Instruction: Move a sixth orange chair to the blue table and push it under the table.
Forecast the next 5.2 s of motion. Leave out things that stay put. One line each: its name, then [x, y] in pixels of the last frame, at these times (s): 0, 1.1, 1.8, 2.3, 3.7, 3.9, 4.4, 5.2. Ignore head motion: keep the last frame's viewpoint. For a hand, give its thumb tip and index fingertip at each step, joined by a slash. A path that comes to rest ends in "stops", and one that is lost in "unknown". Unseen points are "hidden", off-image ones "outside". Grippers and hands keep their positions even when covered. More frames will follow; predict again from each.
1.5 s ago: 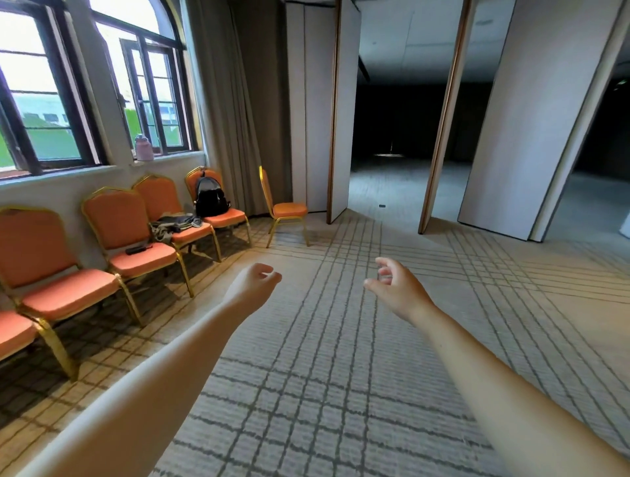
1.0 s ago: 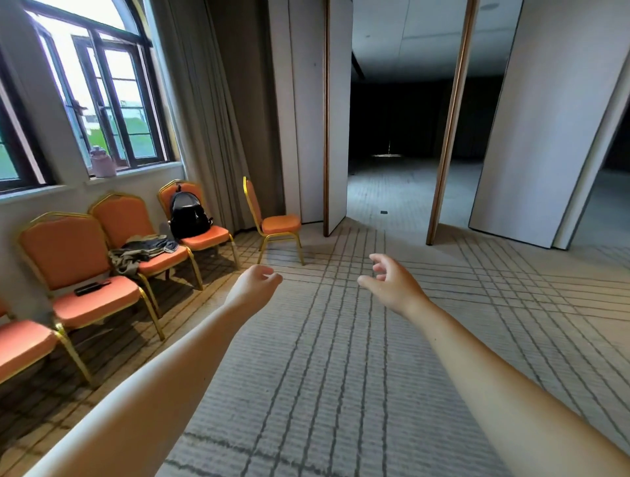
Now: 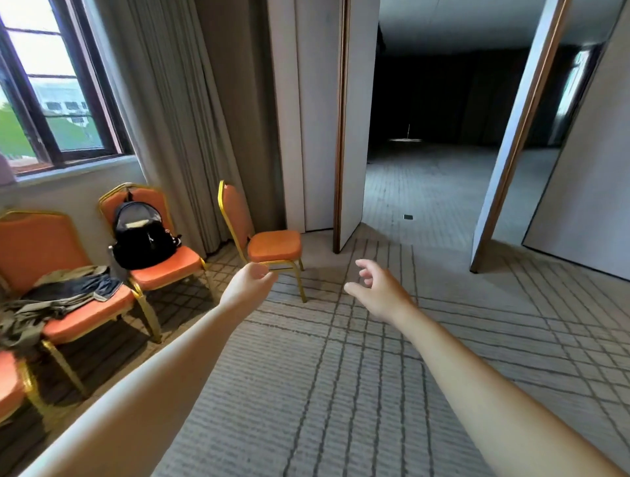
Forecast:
left hand: [273, 275]/[268, 285] [302, 190]/[298, 195] [287, 182]/[284, 188] [269, 193]/[267, 200] [284, 201]/[286, 206] [285, 204]/[288, 208] [290, 206]/[294, 211] [291, 237]/[296, 240]
right hand: [344, 284]/[354, 261] [328, 186]/[328, 181] [302, 180]/[299, 179] [281, 185]/[276, 185] [266, 196]/[259, 201] [266, 200]/[259, 205] [259, 210]/[254, 218] [256, 236]/[252, 242]

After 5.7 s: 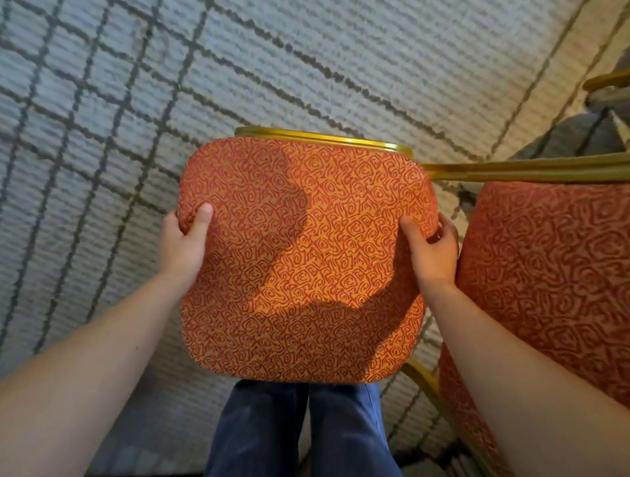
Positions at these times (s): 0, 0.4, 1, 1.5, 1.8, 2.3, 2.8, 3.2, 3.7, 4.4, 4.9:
orange padded chair with gold frame: [317, 260] [315, 250] [315, 243] [346, 272] [371, 407] hidden hidden hidden hidden hidden hidden
left hand: [207, 206]/[194, 209] [205, 208]/[200, 210] [201, 200]/[194, 210] [91, 174]/[124, 196] unknown
right hand: [402, 220]/[430, 217] [402, 219]/[412, 224] [405, 216]/[409, 231] [544, 196]/[520, 226] unknown

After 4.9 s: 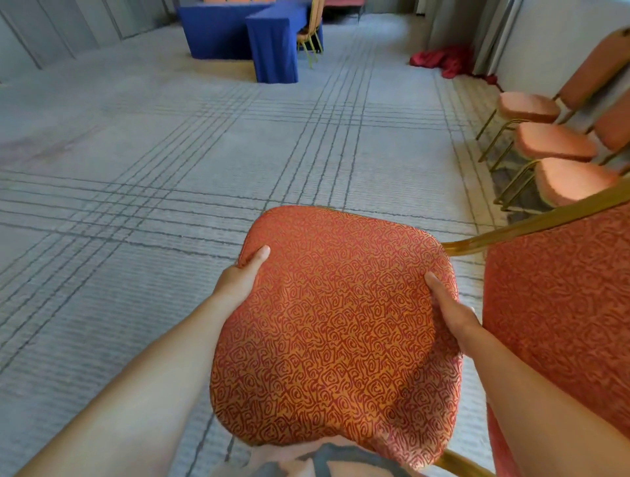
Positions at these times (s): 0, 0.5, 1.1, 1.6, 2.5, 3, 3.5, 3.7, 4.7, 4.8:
orange padded chair with gold frame: [348, 329] [366, 210] [371, 141] [359, 92] [346, 61] [334, 40] [335, 27] [330, 25] [321, 10] [321, 11]
left hand: [266, 244]/[260, 269] [307, 156]/[299, 181] [330, 104]/[321, 126] [327, 61]/[322, 79] [322, 41]/[317, 58] [314, 21]/[310, 35] [316, 12]/[313, 25] [313, 11]/[309, 24] [306, 1]/[305, 11] [306, 0]/[305, 11]
right hand: [429, 271]/[424, 297] [417, 167]/[419, 197] [409, 107]/[413, 140] [392, 66]/[396, 92] [367, 40]/[370, 64] [354, 24]/[358, 40] [351, 13]/[354, 28] [345, 11]/[349, 27] outside/[336, 11] outside/[335, 12]

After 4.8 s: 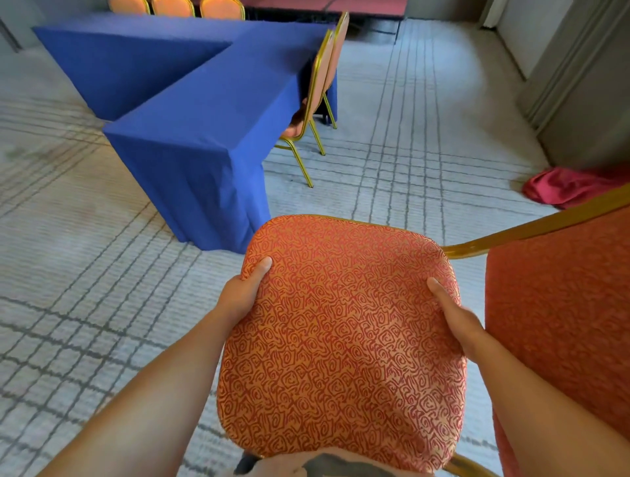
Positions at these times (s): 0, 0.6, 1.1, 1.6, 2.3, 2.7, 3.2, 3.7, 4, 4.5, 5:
orange padded chair with gold frame: [352, 337] [323, 185] [338, 137] [340, 123] [335, 160] [335, 176] stops
left hand: [269, 255]/[265, 276] [273, 126]/[272, 145] [300, 90]/[295, 113] [306, 83]/[301, 104] [310, 127]/[305, 141] [309, 148]/[307, 156] [310, 149]/[303, 160] [314, 137]/[309, 144] [328, 120]/[326, 128] [336, 88]/[330, 97] [346, 69]/[341, 77]
right hand: [428, 275]/[427, 302] [375, 140]/[381, 179] [380, 97]/[385, 131] [376, 93]/[379, 116] [365, 139]/[368, 155] [362, 157]/[365, 171] [361, 160]/[366, 169] [354, 149]/[363, 149] [358, 126]/[364, 126] [362, 88]/[371, 90] [374, 72]/[382, 70]

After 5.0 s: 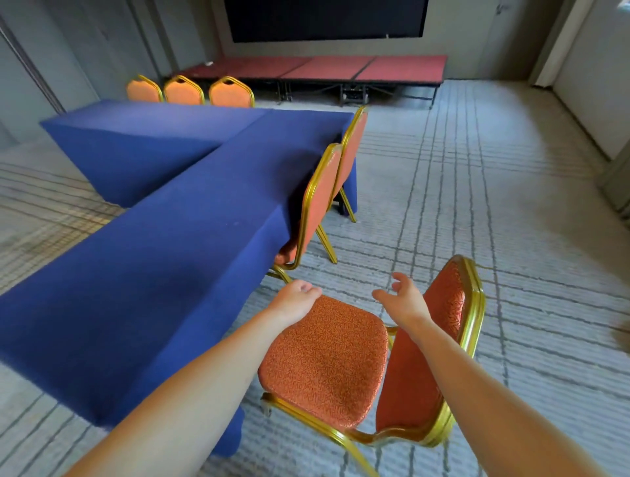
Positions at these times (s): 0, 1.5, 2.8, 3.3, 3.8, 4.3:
orange padded chair with gold frame: [332, 359] [332, 359] [330, 350] [299, 335] [270, 319] [288, 319]
left hand: [320, 287]/[315, 288] [374, 327]/[382, 335] [380, 376]/[390, 413] [342, 360]/[354, 396] [262, 320]/[265, 352] [225, 303]/[216, 333]
right hand: [376, 288]/[396, 271] [409, 290]/[395, 270] [401, 306]/[419, 306] [367, 288]/[386, 290] [299, 264]/[321, 268] [267, 253]/[283, 255]

